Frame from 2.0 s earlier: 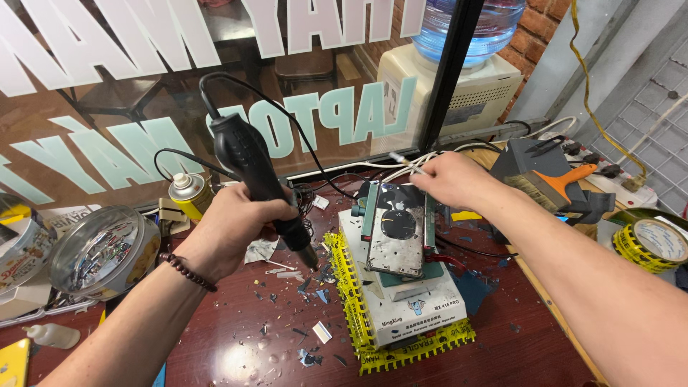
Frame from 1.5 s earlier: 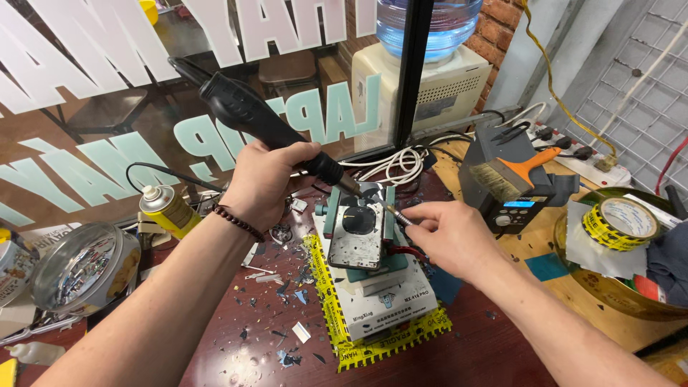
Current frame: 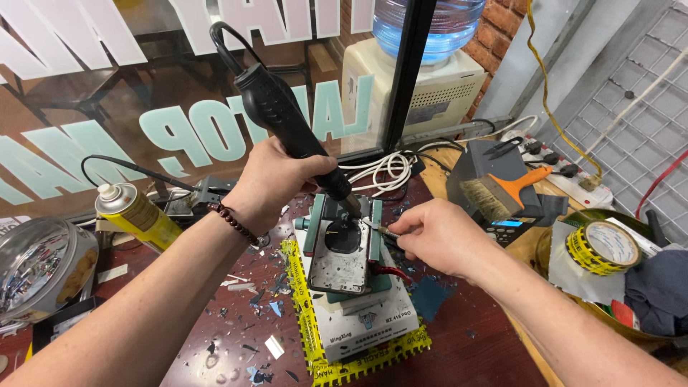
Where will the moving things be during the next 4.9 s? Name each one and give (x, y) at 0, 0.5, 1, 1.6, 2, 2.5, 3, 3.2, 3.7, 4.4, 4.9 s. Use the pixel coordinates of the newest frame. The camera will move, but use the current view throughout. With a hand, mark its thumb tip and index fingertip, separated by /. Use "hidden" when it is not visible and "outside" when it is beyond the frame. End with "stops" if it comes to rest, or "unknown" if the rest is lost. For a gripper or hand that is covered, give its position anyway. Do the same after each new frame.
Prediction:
black hot air gun: (298, 137) (282, 134) (257, 139) (267, 145) (262, 143) (258, 145) (263, 144) (266, 141) (270, 147) (270, 143) (242, 140)
metal scraper knife: (386, 231) (382, 237) (374, 233) (370, 234) (370, 235) (370, 232) (372, 230) (370, 230) (371, 234) (373, 230) (395, 235)
left hand: (331, 164)/(321, 161) (318, 158)/(310, 158) (297, 157)/(291, 158) (302, 166)/(296, 168) (301, 164)/(293, 165) (296, 166)/(286, 166) (301, 165)/(291, 166) (304, 164)/(295, 168) (307, 165)/(302, 169) (307, 162)/(304, 161) (282, 157)/(273, 154)
right hand: (395, 243)/(392, 235) (393, 248)/(388, 238) (383, 244)/(378, 233) (381, 244)/(373, 233) (380, 246)/(374, 236) (384, 243)/(380, 234) (386, 241)/(375, 231) (385, 242)/(375, 235) (382, 245)/(372, 237) (387, 237)/(374, 236) (400, 251)/(399, 233)

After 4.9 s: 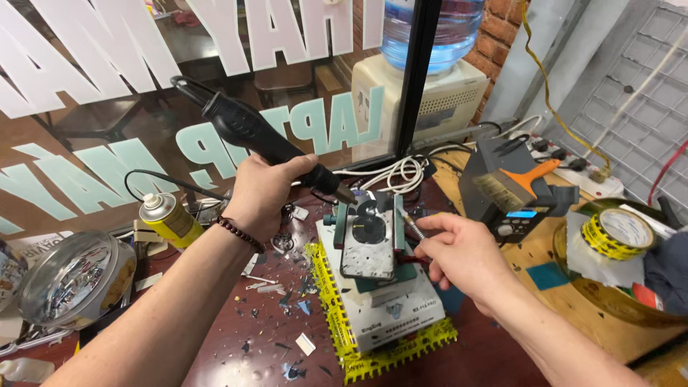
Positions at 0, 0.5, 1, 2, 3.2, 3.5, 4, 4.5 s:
black hot air gun: (274, 146) (317, 139) (331, 135) (330, 131) (335, 128) (340, 128) (340, 130) (332, 129)
left hand: (310, 159)/(301, 158) (352, 154)/(348, 156) (364, 155)/(359, 156) (362, 153)/(357, 155) (367, 149)/(362, 149) stops
right hand: (422, 243)/(420, 227) (416, 251)/(413, 239) (414, 244)/(415, 237) (412, 237)/(412, 233) (411, 237)/(411, 235) (413, 242)/(411, 240) (413, 243)/(409, 242) (423, 237)/(421, 234)

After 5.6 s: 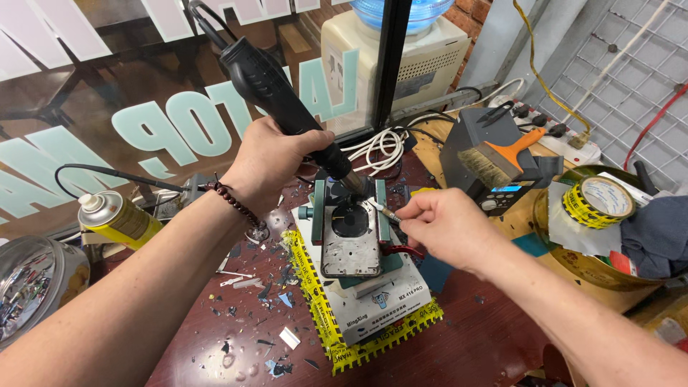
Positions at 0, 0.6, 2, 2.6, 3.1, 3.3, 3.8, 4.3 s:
black hot air gun: (289, 112) (284, 112) (284, 107) (279, 92) (293, 105) (290, 107) stops
metal scraper knife: (391, 215) (394, 213) (374, 211) (384, 211) (381, 213) stops
left hand: (328, 138)/(319, 142) (326, 131)/(320, 134) (322, 133)/(316, 135) (320, 117)/(315, 121) (330, 129)/(325, 132) (330, 130)/(323, 133) stops
right hand: (399, 224)/(395, 220) (405, 224)/(403, 222) (386, 222)/(385, 221) (396, 225)/(393, 222) (394, 225)/(392, 221) (383, 225)/(384, 224) stops

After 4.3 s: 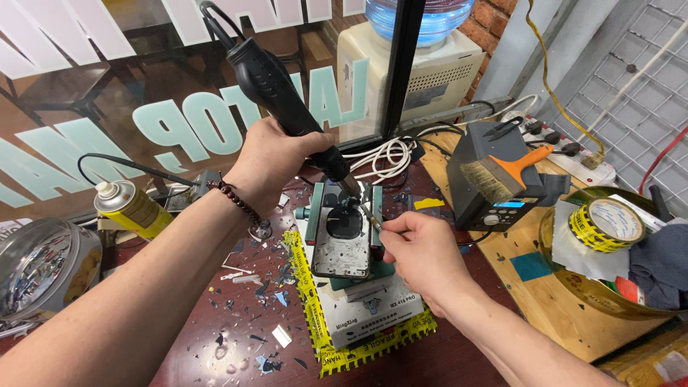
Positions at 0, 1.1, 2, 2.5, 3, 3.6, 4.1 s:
black hot air gun: (291, 113) (278, 109) (277, 119) (265, 116) (264, 120) (284, 116) (284, 117)
metal scraper knife: (376, 224) (397, 217) (376, 218) (397, 214) (372, 220) (377, 220) (370, 219)
left hand: (329, 137)/(324, 143) (312, 131)/(310, 135) (317, 143)/(311, 146) (304, 135)/(298, 138) (302, 140)/(295, 138) (322, 144)/(314, 139) (321, 144)/(311, 140)
right hand: (383, 238)/(380, 235) (403, 218)/(400, 219) (387, 227)/(388, 223) (402, 216)/(402, 218) (381, 229)/(378, 230) (379, 226)/(378, 227) (376, 225)/(374, 225)

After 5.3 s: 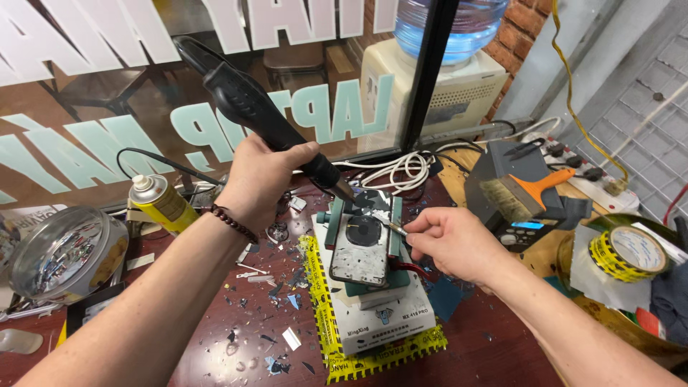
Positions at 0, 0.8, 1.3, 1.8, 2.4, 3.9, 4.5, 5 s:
black hot air gun: (275, 129) (242, 152) (244, 152) (249, 156) (264, 148) (253, 150) (239, 151) (253, 146)
metal scraper knife: (399, 229) (388, 213) (392, 209) (390, 209) (385, 215) (382, 216) (382, 213) (376, 222)
left hand: (313, 147)/(305, 147) (281, 159)/(266, 155) (280, 156)/(266, 152) (283, 162)/(266, 161) (303, 158)/(281, 153) (290, 161)/(270, 158) (277, 161)/(257, 155) (290, 157)/(272, 154)
right hand: (412, 241)/(407, 240) (402, 221)/(398, 213) (408, 214)/(401, 207) (403, 212)/(401, 209) (396, 219)/(392, 221) (392, 219)/(388, 218) (396, 219)/(387, 219) (381, 226)/(381, 227)

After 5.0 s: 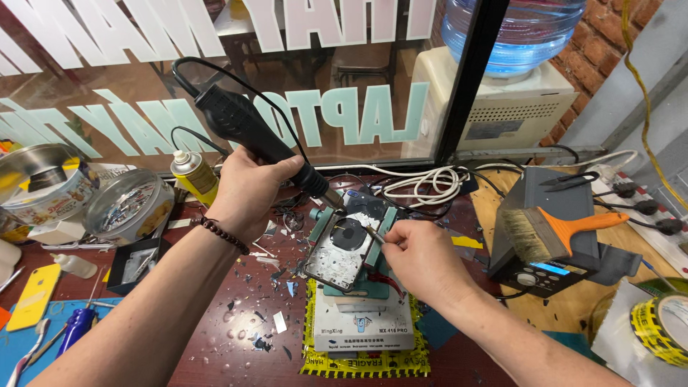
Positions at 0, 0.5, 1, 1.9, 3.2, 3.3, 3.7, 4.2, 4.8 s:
black hot air gun: (265, 143) (275, 134) (283, 134) (301, 134) (292, 132) (286, 134) (278, 136) (283, 136) (272, 138)
metal scraper knife: (378, 238) (381, 244) (384, 247) (377, 250) (392, 238) (389, 241) (384, 237) (379, 240) (365, 236)
left hand: (298, 158)/(285, 153) (305, 152)/(295, 142) (311, 150)/(303, 141) (325, 154)/(318, 147) (317, 151)/(310, 144) (311, 154)/(306, 145) (304, 155)/(296, 145) (310, 156)/(301, 144) (299, 156)/(293, 148)
right hand: (383, 242)/(384, 244) (384, 254)/(387, 253) (391, 262)/(393, 260) (385, 260)/(388, 263) (396, 247)/(395, 252) (393, 252)/(395, 253) (391, 248)/(394, 251) (386, 245)/(391, 249) (372, 244)/(377, 245)

